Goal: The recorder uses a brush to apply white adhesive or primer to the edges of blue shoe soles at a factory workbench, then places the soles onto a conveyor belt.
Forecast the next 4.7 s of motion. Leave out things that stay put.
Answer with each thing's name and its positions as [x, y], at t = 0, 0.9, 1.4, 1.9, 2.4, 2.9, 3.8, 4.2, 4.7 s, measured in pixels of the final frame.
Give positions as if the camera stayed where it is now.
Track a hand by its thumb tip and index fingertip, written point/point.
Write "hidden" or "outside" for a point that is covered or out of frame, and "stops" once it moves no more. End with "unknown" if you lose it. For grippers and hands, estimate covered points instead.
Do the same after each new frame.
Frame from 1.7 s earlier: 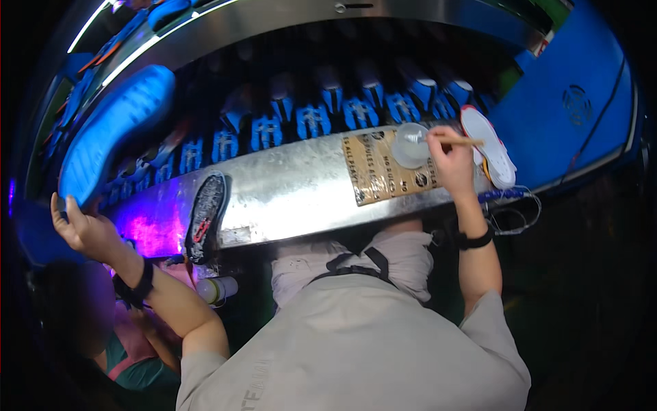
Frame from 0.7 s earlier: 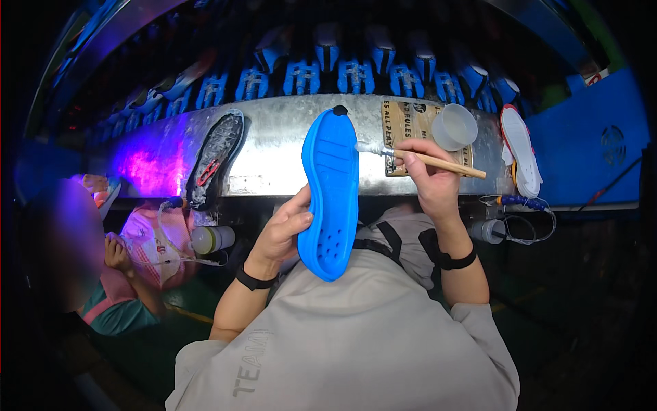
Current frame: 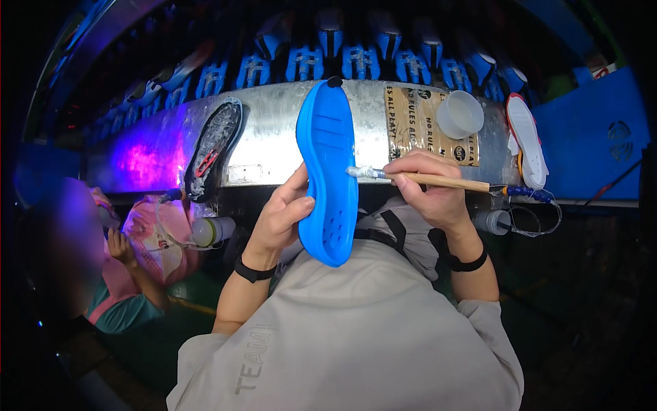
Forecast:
wooden-handled glue brush: [419, 179] [433, 172] [415, 169] [437, 148] [426, 150] [422, 156] [421, 167] [417, 158] [492, 130]
blue shoe sole: [327, 173] [309, 158] [324, 163] [281, 151] [180, 17] outside outside outside hidden
blue shoe sole: hidden hidden hidden hidden hidden hidden outside outside [156, 18]
left hand: [313, 201]/[326, 158] [296, 187]/[307, 142] [320, 201]/[318, 149] [251, 159]/[302, 137] [130, 35]/outside outside outside unknown
right hand: [398, 178]/[392, 172] [416, 172]/[407, 161] [391, 164]/[386, 162] [429, 145]/[419, 130] [417, 147]/[414, 139] [413, 154]/[413, 144] [411, 163]/[411, 151] [405, 152]/[407, 143] [469, 118]/[469, 111]

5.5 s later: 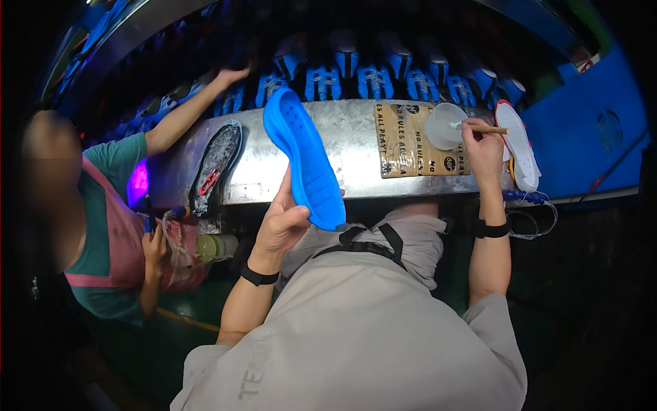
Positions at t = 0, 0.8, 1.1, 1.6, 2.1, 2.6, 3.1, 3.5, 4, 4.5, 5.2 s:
wooden-handled glue brush: [478, 128] [393, 169] [393, 187] [398, 206] [428, 165] [408, 199] [431, 160] [425, 166] [419, 166] [421, 163] [479, 125]
blue shoe sole: [305, 159] [321, 173] [311, 165] [305, 159] [309, 158] [311, 149] [313, 153] outside outside stops
blue shoe sole: hidden hidden hidden hidden hidden hidden hidden hidden [112, 19] [105, 28] [299, 209]
left hand: [309, 211]/[308, 158] [317, 226]/[321, 166] [306, 218]/[316, 162] [307, 218]/[310, 157] [306, 213]/[316, 159] [323, 215]/[310, 147] [294, 201]/[325, 164] outside [100, 31]/[90, 42] [79, 65]/[77, 76] [278, 211]/[322, 184]
right hand: [467, 124]/[468, 120] [369, 168]/[366, 160] [369, 188]/[365, 184] [373, 210]/[370, 208] [410, 167]/[405, 157] [384, 203]/[379, 195] [418, 158]/[415, 147] [416, 164]/[413, 156] [411, 165]/[408, 159] [413, 163]/[411, 155] [469, 125]/[469, 127]

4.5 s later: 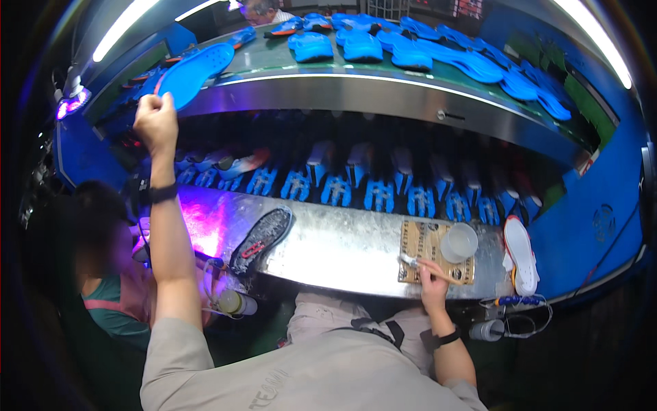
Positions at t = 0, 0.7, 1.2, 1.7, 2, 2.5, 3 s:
wooden-handled glue brush: [429, 269] [482, 237] [434, 262] [407, 275] [406, 284] [403, 295] [428, 272]
blue shoe sole: [192, 75] [323, 291] [341, 284] [343, 283] [344, 280] [336, 273] [297, 243]
left hand: [164, 96]/[160, 105] [310, 288]/[345, 276] [328, 296]/[347, 278] [329, 296]/[349, 277] [331, 296]/[348, 274] [324, 287]/[341, 263] [271, 242]/[308, 242]
right hand: [422, 268]/[421, 262] [473, 238]/[473, 239] [421, 259]/[417, 254] [392, 273]/[388, 268] [390, 285]/[386, 281] [385, 300]/[380, 297] [420, 269]/[418, 262]

